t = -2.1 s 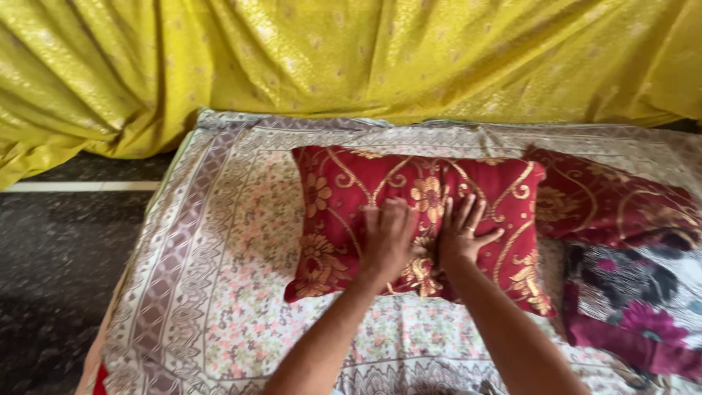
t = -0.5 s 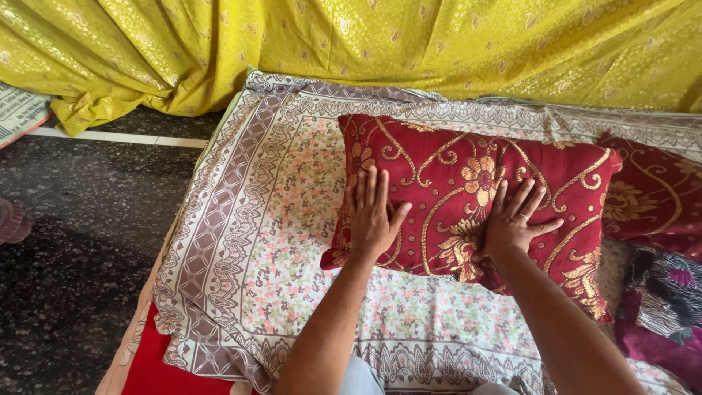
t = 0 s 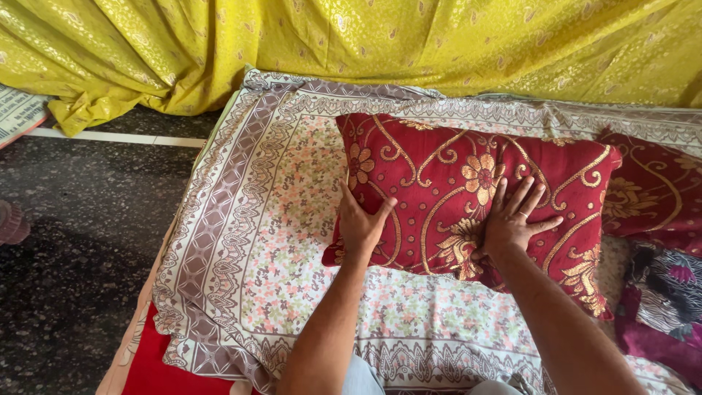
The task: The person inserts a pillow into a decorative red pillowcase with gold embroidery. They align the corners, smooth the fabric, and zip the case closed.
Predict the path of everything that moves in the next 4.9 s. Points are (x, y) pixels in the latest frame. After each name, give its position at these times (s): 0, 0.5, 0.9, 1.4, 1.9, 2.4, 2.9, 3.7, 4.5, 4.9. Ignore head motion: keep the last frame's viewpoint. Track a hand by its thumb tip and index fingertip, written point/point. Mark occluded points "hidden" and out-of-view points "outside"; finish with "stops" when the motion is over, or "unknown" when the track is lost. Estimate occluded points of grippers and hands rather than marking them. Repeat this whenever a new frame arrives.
red pillow with gold embroidery: (474, 203) (473, 203) (472, 202) (474, 207) (468, 208) (462, 204) (453, 208) (460, 214) (458, 203) (452, 203)
left hand: (394, 199)/(340, 181) (386, 200)/(342, 183) (383, 202)/(341, 185) (366, 201)/(351, 212) (330, 210)/(332, 222) (327, 204)/(315, 207) (318, 223)/(302, 221) (416, 266)/(434, 176) (403, 218)/(428, 181) (391, 218)/(433, 174)
right hand: (474, 250)/(505, 180) (490, 232)/(504, 180) (492, 229)/(503, 181) (474, 257)/(504, 181) (474, 255)/(502, 179) (468, 255)/(501, 173) (472, 276)/(495, 188) (463, 247)/(495, 193) (431, 190)/(442, 152) (540, 151)/(564, 128)

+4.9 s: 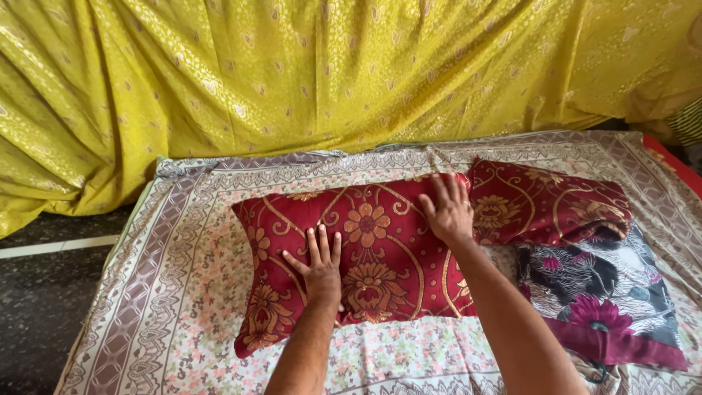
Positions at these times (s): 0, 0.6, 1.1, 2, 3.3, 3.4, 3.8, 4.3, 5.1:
red pillow with gold embroidery: (360, 253) (361, 255) (363, 255) (360, 253) (362, 217) (365, 228) (366, 240) (358, 246) (365, 249)
left hand: (309, 279)/(339, 231) (310, 280)/(341, 234) (311, 281)/(341, 233) (310, 280)/(339, 233) (293, 244)/(273, 179) (299, 264)/(286, 188) (320, 275)/(303, 197) (315, 274)/(305, 200) (279, 268)/(240, 198)
right hand: (419, 195)/(434, 173) (448, 249)/(463, 225) (482, 240)/(495, 233) (399, 204)/(419, 177) (400, 197)/(394, 183) (396, 218)/(401, 204) (366, 249)/(368, 186) (433, 212)/(449, 178) (404, 272)/(409, 184)

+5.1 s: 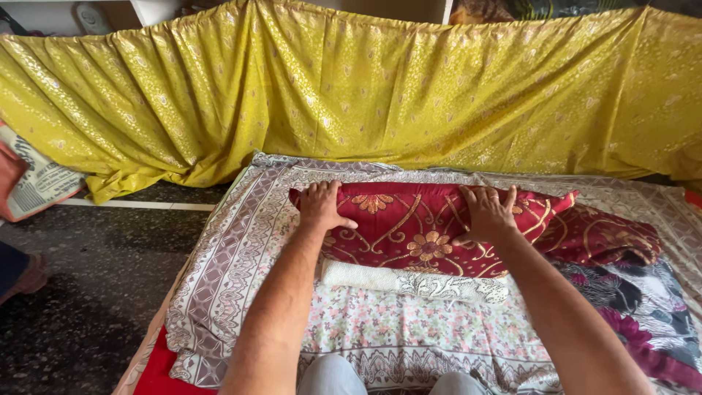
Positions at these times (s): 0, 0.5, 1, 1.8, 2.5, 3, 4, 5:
red pillow with gold embroidery: (422, 227) (423, 224) (426, 225) (450, 219) (405, 160) (407, 158) (423, 163) (425, 169)
left hand: (357, 231)/(336, 179) (353, 235)/(331, 183) (352, 233)/(341, 176) (376, 221)/(356, 192) (431, 135)/(444, 88) (439, 159)/(424, 56) (412, 144)/(389, 83) (425, 145)/(419, 85)
right hand: (451, 248)/(462, 184) (384, 237)/(388, 190) (451, 247)/(455, 181) (467, 242)/(484, 196) (470, 165)/(503, 122) (471, 160)/(480, 150) (451, 140)/(483, 74) (434, 131)/(464, 108)

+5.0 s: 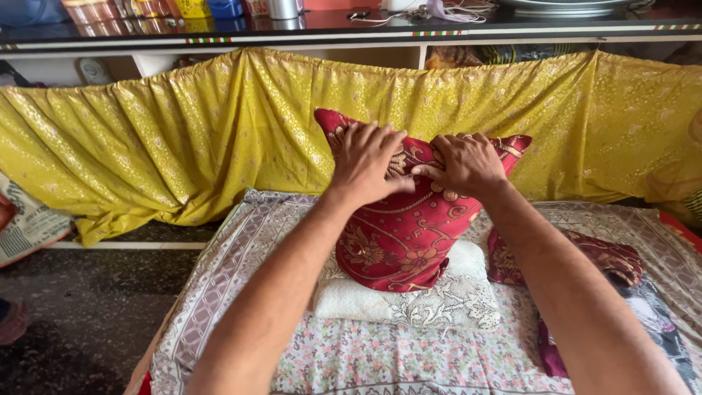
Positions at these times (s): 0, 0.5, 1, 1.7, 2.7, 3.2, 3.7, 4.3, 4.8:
red pillow with gold embroidery: (408, 206) (404, 211) (402, 216) stops
left hand: (407, 184)/(399, 130) (399, 211)/(385, 142) (394, 211)/(380, 154) (389, 207)/(372, 153) (363, 168)/(345, 159) (365, 166)/(353, 163) (407, 204)/(389, 143) (399, 200)/(379, 164) (403, 182)/(399, 152)
right hand: (414, 171)/(441, 150) (425, 192)/(438, 152) (437, 150)/(461, 165) (412, 189)/(424, 159) (421, 191)/(442, 165) (420, 193)/(438, 165) (413, 195)/(430, 161) (407, 191)/(423, 164) (406, 181)/(410, 157)

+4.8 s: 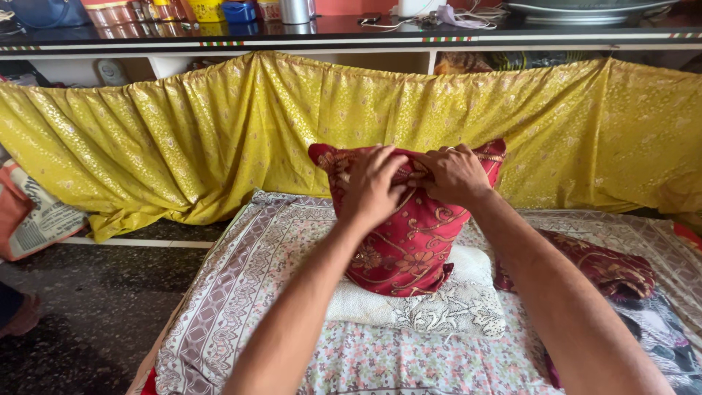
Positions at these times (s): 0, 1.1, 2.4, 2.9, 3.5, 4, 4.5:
red pillow with gold embroidery: (404, 219) (402, 215) (409, 220) (400, 222) (411, 221) (433, 217) (405, 238)
left hand: (409, 186)/(405, 156) outside (409, 206)/(378, 147) (394, 206)/(366, 162) (383, 199)/(322, 161) (396, 239)/(379, 218) (402, 218)/(418, 201)
right hand: (412, 185)/(416, 161) (417, 182)/(426, 161) (424, 157)/(438, 150) (441, 205)/(448, 149) (464, 199)/(475, 166) (518, 216)/(534, 180) (513, 244)/(525, 211)

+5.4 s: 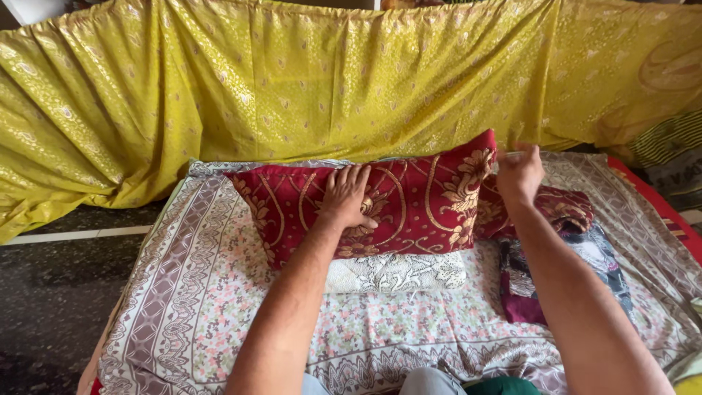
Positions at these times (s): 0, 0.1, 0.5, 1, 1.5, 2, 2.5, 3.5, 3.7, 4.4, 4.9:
left hand: (375, 230)/(366, 163) (375, 232)/(369, 165) (366, 233)/(360, 171) (349, 241)/(355, 179) (321, 203)/(326, 173) (338, 246)/(333, 175) (334, 251)/(331, 177) (318, 227)/(317, 170) (302, 204)/(309, 168) (325, 217)/(324, 191) (342, 257)/(351, 215)
right hand: (505, 152)/(511, 144) (477, 146)/(478, 135) (406, 201)/(414, 163) (413, 228)/(415, 166) (424, 205)/(425, 168) (355, 253)/(351, 191) (401, 191)/(411, 169) (433, 228)/(436, 174) (437, 207)/(439, 174) (415, 218)/(410, 188) (419, 231)/(410, 198)

